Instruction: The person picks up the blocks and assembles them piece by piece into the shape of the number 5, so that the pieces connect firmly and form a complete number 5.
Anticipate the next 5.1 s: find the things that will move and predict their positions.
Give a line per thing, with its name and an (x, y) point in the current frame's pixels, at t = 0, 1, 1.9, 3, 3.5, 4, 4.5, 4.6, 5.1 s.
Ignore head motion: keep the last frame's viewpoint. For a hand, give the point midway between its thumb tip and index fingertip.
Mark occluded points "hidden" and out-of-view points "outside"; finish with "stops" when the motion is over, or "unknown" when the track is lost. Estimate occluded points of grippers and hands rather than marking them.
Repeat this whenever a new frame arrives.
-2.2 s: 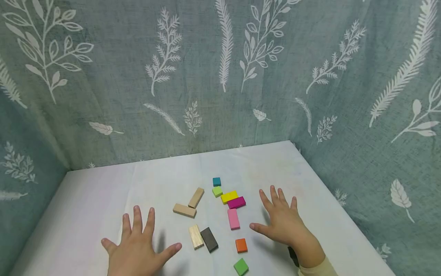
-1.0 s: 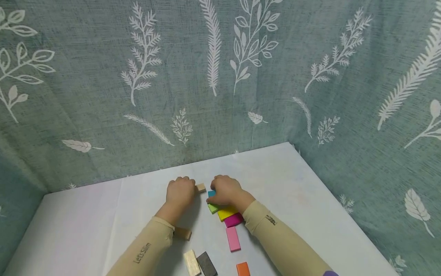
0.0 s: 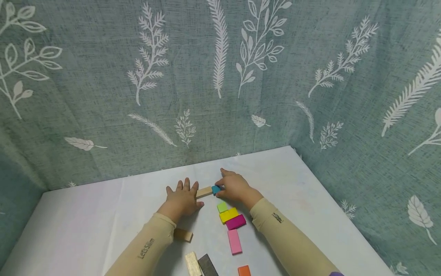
tan long wooden block: (182, 235) (182, 235) (182, 235) (182, 235) (182, 235) (182, 235) (181, 234) (179, 236) (160, 244)
dark brown block: (208, 267) (208, 267) (210, 264) (187, 200) stops
left hand: (195, 192) (163, 218) (202, 266) (181, 200) (183, 199) (183, 199) (176, 233) (171, 238) (154, 252)
right hand: (211, 190) (219, 204) (223, 243) (221, 235) unknown

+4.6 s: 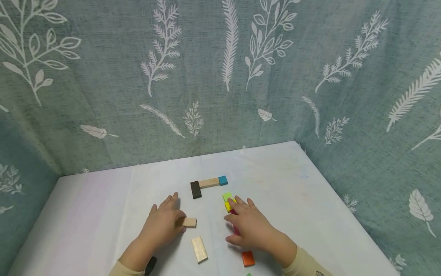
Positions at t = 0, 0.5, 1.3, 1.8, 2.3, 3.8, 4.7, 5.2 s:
tan long wooden block: (187, 222) (170, 229) hidden hidden hidden hidden (170, 233) (170, 232)
pale striped wooden block: (200, 249) (200, 249) (199, 243) (200, 219) (200, 206) stops
left hand: (179, 224) (164, 236) (193, 250) (194, 223) (195, 207) (191, 210) (159, 217) (163, 243)
right hand: (219, 229) (194, 246) (219, 217) (224, 214) unknown

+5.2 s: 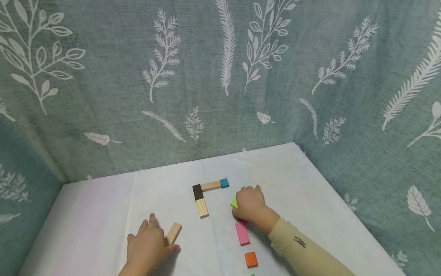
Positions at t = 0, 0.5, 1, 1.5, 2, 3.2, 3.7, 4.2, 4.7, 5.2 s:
tan long wooden block: (173, 235) (175, 235) (203, 244) (205, 245) (220, 213) (217, 207) stops
lime green square block: (234, 203) (244, 205) (255, 207) stops
left hand: (166, 247) (164, 248) (186, 222) (196, 196) (194, 197) unknown

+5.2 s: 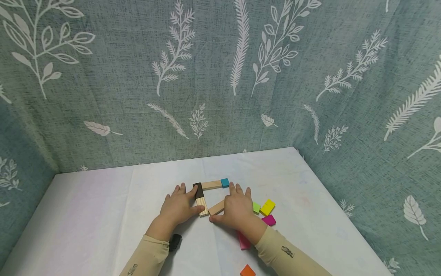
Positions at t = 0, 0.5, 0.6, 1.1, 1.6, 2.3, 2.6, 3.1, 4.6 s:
lime green square block: (256, 208) (256, 208) (256, 208) (255, 208) (255, 208) (246, 206) (238, 201) stops
right hand: (215, 208) (215, 209) (215, 209) (238, 198) (252, 213) (242, 207) (235, 206) (232, 208) (230, 205)

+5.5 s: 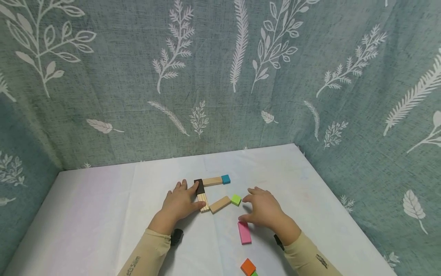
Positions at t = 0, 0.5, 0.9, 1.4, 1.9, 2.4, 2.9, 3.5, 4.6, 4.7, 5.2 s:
pink block: (245, 233) (245, 233) (245, 233) (246, 232) (244, 230) (246, 214) stops
right hand: (236, 210) (234, 204) (237, 205) (239, 230) (240, 230) (242, 214) (241, 211) (240, 210) (241, 210) (243, 209) (261, 215)

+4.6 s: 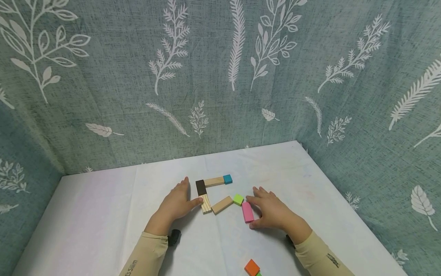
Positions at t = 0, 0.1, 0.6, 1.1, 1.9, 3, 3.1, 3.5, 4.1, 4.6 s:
magenta block: (265, 219) (265, 219) (265, 219) (271, 215) (269, 215) (254, 234) stops
right hand: (243, 211) (245, 210) (264, 215) (265, 218) (266, 214) (249, 240) (248, 240) (247, 238) (246, 233) (262, 213)

